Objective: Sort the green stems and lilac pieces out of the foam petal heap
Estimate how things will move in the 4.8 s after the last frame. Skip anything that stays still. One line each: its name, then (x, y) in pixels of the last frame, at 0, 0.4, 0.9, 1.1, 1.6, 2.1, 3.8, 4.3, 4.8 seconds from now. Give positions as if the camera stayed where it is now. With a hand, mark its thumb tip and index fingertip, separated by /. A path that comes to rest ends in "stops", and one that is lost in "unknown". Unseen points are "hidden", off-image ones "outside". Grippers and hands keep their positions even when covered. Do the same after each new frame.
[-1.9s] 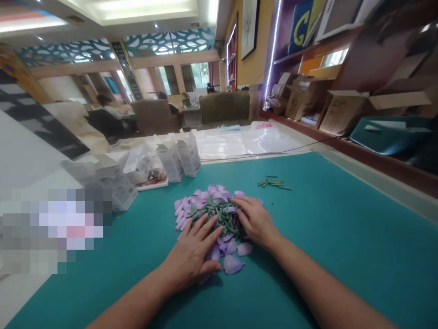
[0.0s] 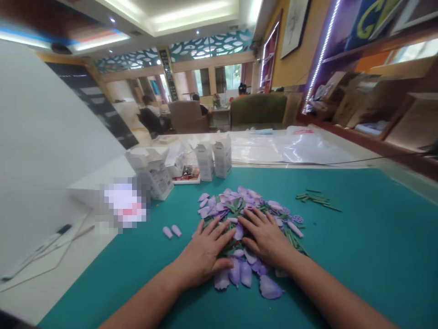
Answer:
large bunch of green stems: hidden hidden hidden hidden hidden hidden (233, 249) (245, 259) (241, 259)
left hand: (231, 265)/(234, 231) (188, 233)/(187, 216) (209, 206)/(211, 199) (203, 204)/(206, 200) (200, 204)/(204, 204) (201, 202)/(206, 202) (239, 240)/(242, 228) (251, 247)/(254, 241) (247, 249)/(252, 238)
right hand: (243, 236)/(236, 218) (263, 208)/(260, 197) (268, 207)/(257, 204) (271, 206)/(261, 204) (261, 208)/(257, 209) (263, 202)/(261, 202) unknown

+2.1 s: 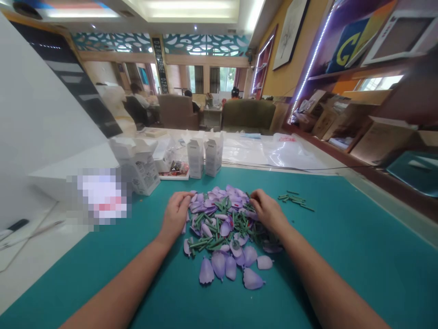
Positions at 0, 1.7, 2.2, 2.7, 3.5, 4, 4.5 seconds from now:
large bunch of green stems: hidden (223, 244) (233, 253) (230, 254) (239, 247) (237, 254) (237, 255)
left hand: (192, 197)/(197, 198) (229, 235)/(232, 224) (240, 241)/(242, 236) (236, 243)/(240, 233) (241, 231)/(246, 232) (239, 237)/(245, 241) (239, 237)/(245, 241)

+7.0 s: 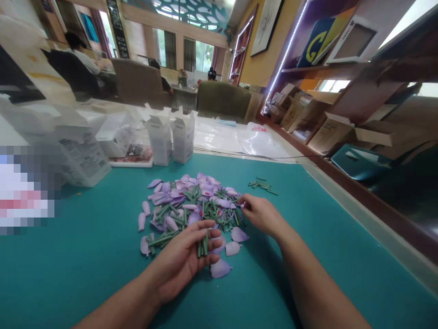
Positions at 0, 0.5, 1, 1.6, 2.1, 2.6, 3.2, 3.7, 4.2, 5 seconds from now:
large bunch of green stems: (203, 245) (201, 246) (203, 241) (203, 245) (201, 248) (201, 244) (200, 242) (203, 244) (192, 240) (189, 235)
left hand: (209, 231)/(212, 223) (210, 231)/(212, 221) (204, 219)/(212, 222) (206, 225)/(212, 223) (208, 232)/(211, 226) (204, 223)/(212, 224) (202, 221)/(211, 224) (203, 219)/(214, 222) (200, 221)/(206, 215) (196, 221)/(192, 213)
right hand: (245, 208)/(238, 207) (241, 215)/(235, 209) (242, 213)/(237, 207) (239, 203)/(236, 204) (233, 219)/(237, 213) (234, 218)/(236, 214) (238, 213)/(237, 215) (223, 210)/(219, 208) (256, 189)/(252, 190) (217, 207)/(211, 208)

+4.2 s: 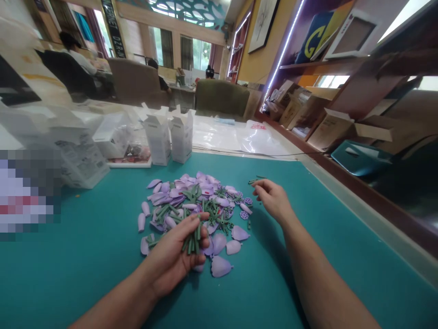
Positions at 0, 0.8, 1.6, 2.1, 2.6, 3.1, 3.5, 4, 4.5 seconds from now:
large bunch of green stems: (192, 240) (184, 236) (188, 246) (183, 238) (173, 235) (164, 225) (170, 225) stops
left hand: (200, 221)/(206, 214) (196, 221)/(192, 212) (195, 219)/(206, 226) (188, 213)/(199, 217) (190, 214)/(191, 209) (181, 207)/(181, 200) (182, 207)/(186, 202) (183, 205)/(189, 203) (180, 204)/(186, 203)
right hand: (256, 187)/(252, 188) (218, 206)/(211, 207) (200, 206)/(200, 207) (211, 205)/(203, 197) (218, 204)/(210, 204) (222, 217)/(216, 219) (220, 216)/(216, 220) (219, 215)/(217, 219) (213, 205)/(205, 192)

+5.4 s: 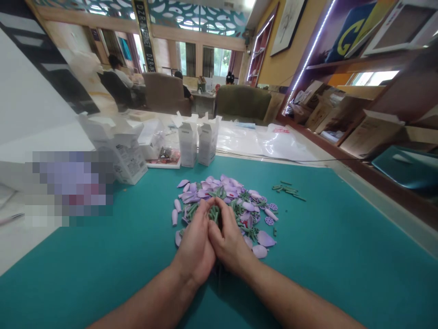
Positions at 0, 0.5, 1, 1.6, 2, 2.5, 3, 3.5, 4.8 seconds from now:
large bunch of green stems: (214, 215) (220, 209) hidden hidden hidden hidden (286, 192) stops
green stem: hidden (241, 293) (241, 293) (241, 293) (241, 293) (241, 293) (241, 293) (241, 293) (232, 224)
left hand: (205, 203)/(218, 198) (210, 200)/(219, 193) (212, 200)/(222, 201) (210, 199)/(220, 204) (211, 199)/(221, 206) (210, 199)/(219, 205) (209, 199)/(216, 206) (214, 204)/(223, 207) (214, 209)/(222, 210)
right hand: (211, 222)/(213, 198) (219, 213)/(214, 194) (286, 179)/(281, 176) (286, 183)/(285, 182) (276, 183)/(281, 178) (274, 183)/(270, 178) (230, 246)/(233, 253) (228, 224)/(222, 220) (236, 232)/(233, 230)

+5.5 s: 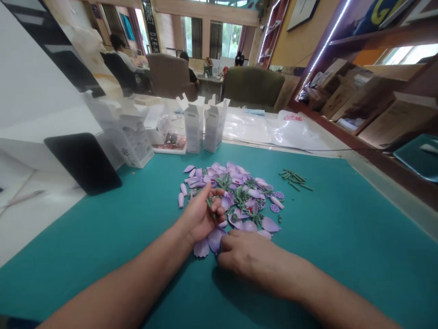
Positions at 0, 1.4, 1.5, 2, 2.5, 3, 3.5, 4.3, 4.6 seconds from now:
small bunch of green stems: (212, 207) (218, 205) (218, 206) (219, 205) (228, 212) (231, 209) (252, 191) (291, 174) (292, 175)
left hand: (210, 184)/(222, 192) (216, 189)/(224, 192) (215, 188)/(224, 192) (218, 189)/(224, 190) (226, 197)/(239, 201) (228, 196)/(242, 193) (224, 187)/(233, 184) (205, 172)/(217, 171) (204, 172)/(216, 171)
right hand: (228, 264)/(233, 273) (224, 253)/(228, 265) (222, 254)/(227, 265) (227, 244)/(225, 248) (231, 214)/(236, 216) (231, 214)/(230, 213) (255, 188)/(253, 185) (293, 175)/(291, 174) (297, 174)/(296, 171)

